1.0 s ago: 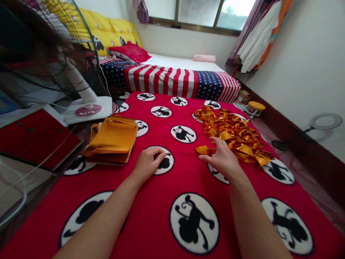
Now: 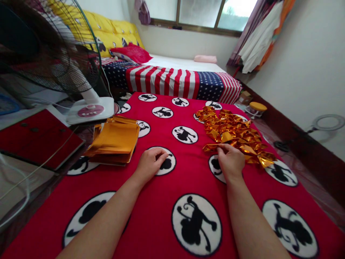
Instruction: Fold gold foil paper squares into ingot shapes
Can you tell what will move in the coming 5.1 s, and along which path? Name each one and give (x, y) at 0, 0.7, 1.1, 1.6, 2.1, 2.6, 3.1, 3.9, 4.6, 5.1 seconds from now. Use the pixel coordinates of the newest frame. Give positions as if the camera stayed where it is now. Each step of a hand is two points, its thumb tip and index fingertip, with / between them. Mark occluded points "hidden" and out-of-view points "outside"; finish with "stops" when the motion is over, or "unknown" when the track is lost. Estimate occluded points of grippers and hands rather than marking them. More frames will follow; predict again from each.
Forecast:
folded gold foil ingot: (211, 148) (201, 119) (200, 122) stops
gold foil sheet with white back: (116, 136) (116, 136) (116, 136) (116, 136) (116, 136) (116, 136) (117, 138) (111, 140) (167, 156) (173, 165)
left hand: (168, 155)/(168, 158) (168, 154)/(168, 158) (168, 154)/(169, 157) (168, 153)/(168, 156) (162, 154)/(164, 153) (120, 157)/(125, 150) (121, 156)/(120, 157) (108, 142)/(104, 140) (160, 162)/(157, 153) (162, 182)/(163, 157)
right hand: (219, 148)/(218, 146) (208, 117)/(210, 114) (183, 152)/(180, 151) (186, 152)/(182, 153) (186, 151)/(182, 153) (187, 152)/(182, 153) (187, 152)/(182, 153) (187, 151)/(182, 153) (180, 161)/(172, 148) (187, 176)/(172, 170)

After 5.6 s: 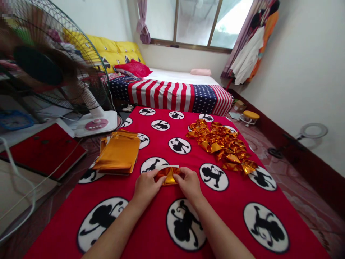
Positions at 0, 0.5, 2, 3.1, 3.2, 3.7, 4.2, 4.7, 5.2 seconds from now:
left hand: (164, 177)/(162, 177) (163, 175)/(157, 164) (164, 164)/(164, 167) (164, 164)/(165, 166) (164, 164)/(165, 167) (163, 162)/(164, 165) (161, 165)/(162, 166) (161, 166)/(162, 163) (167, 173)/(166, 168)
right hand: (175, 175)/(175, 177) (175, 173)/(178, 170) (179, 163)/(180, 169) (180, 161)/(182, 170) (180, 162)/(181, 170) (180, 161)/(181, 170) (177, 164)/(177, 170) (178, 167)/(178, 167) (169, 173)/(176, 167)

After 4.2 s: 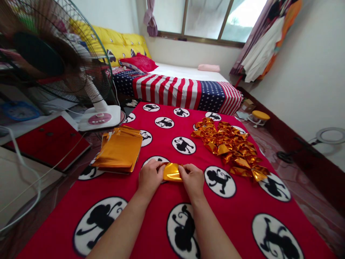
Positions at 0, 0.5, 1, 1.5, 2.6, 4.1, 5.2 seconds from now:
left hand: (163, 165)/(164, 166) (163, 166)/(164, 163) (170, 175)/(168, 169) (168, 177)/(168, 167) (163, 175)/(167, 171) (164, 170)/(164, 157) (163, 163)/(163, 158)
right hand: (180, 165)/(181, 172) (181, 168)/(182, 168) (172, 174)/(179, 169) (175, 179)/(179, 169) (146, 188)/(164, 165) (169, 184)/(175, 167) (176, 171)/(178, 171)

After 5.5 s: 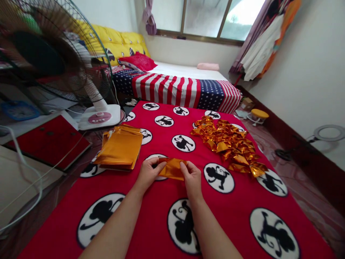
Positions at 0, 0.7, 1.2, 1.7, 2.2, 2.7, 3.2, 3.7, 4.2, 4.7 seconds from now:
gold foil sheet with white back: (171, 168) (172, 168) (177, 163) (182, 153) (181, 154) (178, 153) (173, 153) (174, 153) (180, 153) (186, 158)
left hand: (166, 163)/(166, 163) (166, 161)/(166, 164) (176, 169)/(172, 175) (182, 160)/(181, 164) (179, 161)/(176, 166) (172, 156)/(169, 164) (181, 163)/(180, 162) (174, 164)/(173, 165) (169, 160)/(169, 164) (176, 163)/(174, 171)
right hand: (181, 163)/(179, 168) (184, 162)/(182, 168) (191, 161)/(189, 162) (184, 161)/(182, 162) (184, 162)/(184, 169) (188, 162)/(188, 170) (183, 162)/(183, 169) (183, 163)/(185, 172) (189, 161)/(190, 169) (184, 162)/(184, 167)

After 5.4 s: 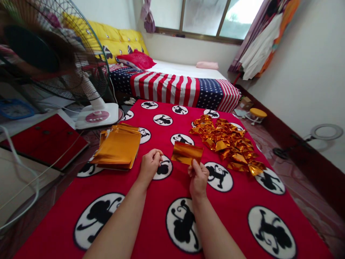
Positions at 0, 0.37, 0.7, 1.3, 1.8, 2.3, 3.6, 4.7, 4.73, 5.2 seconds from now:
gold foil sheet with white back: (187, 153) (172, 161) (175, 169) (174, 168) (173, 163) (175, 163) (165, 166) (171, 158) stops
left hand: (161, 153)/(163, 155) (167, 152)/(164, 147) (171, 157)/(174, 154) (167, 154)/(170, 154) (162, 151)/(165, 149) (163, 150)/(166, 150) (153, 145)/(153, 144) (168, 169)/(169, 166) (167, 168)/(169, 166) (166, 165)/(162, 170)
right hand: (195, 160)/(191, 169) (180, 164)/(179, 174) (183, 161)/(182, 165) (185, 160)/(183, 165) (183, 161)/(186, 154) (185, 161)/(184, 160) (180, 174)/(175, 176) (179, 165)/(178, 167) (179, 165)/(178, 167) (182, 165)/(181, 169)

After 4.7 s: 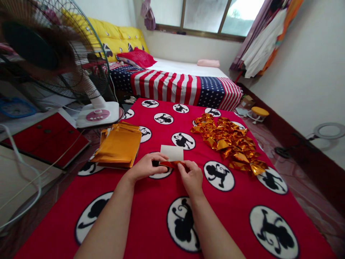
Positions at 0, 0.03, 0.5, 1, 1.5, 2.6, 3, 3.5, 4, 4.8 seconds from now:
gold foil sheet with white back: (171, 157) (171, 157) (172, 157) (171, 158) (172, 158) (172, 157) (172, 158) (172, 158) (172, 157) (177, 150)
left hand: (168, 168)/(169, 165) (168, 167)/(169, 165) (167, 164)/(163, 169) (163, 162)/(163, 166) (162, 163)/(161, 167) (162, 162)/(160, 167) (162, 163)/(160, 166) (162, 162)/(160, 156) (162, 162)/(160, 154) (172, 158)/(170, 158)
right hand: (180, 164)/(178, 166) (180, 163)/(179, 166) (182, 164)/(182, 168) (182, 165)/(182, 169) (185, 165)/(185, 169) (186, 164)/(185, 168) (185, 164)/(185, 168) (185, 164)/(185, 162) (181, 162)/(183, 163) (184, 159)/(187, 163)

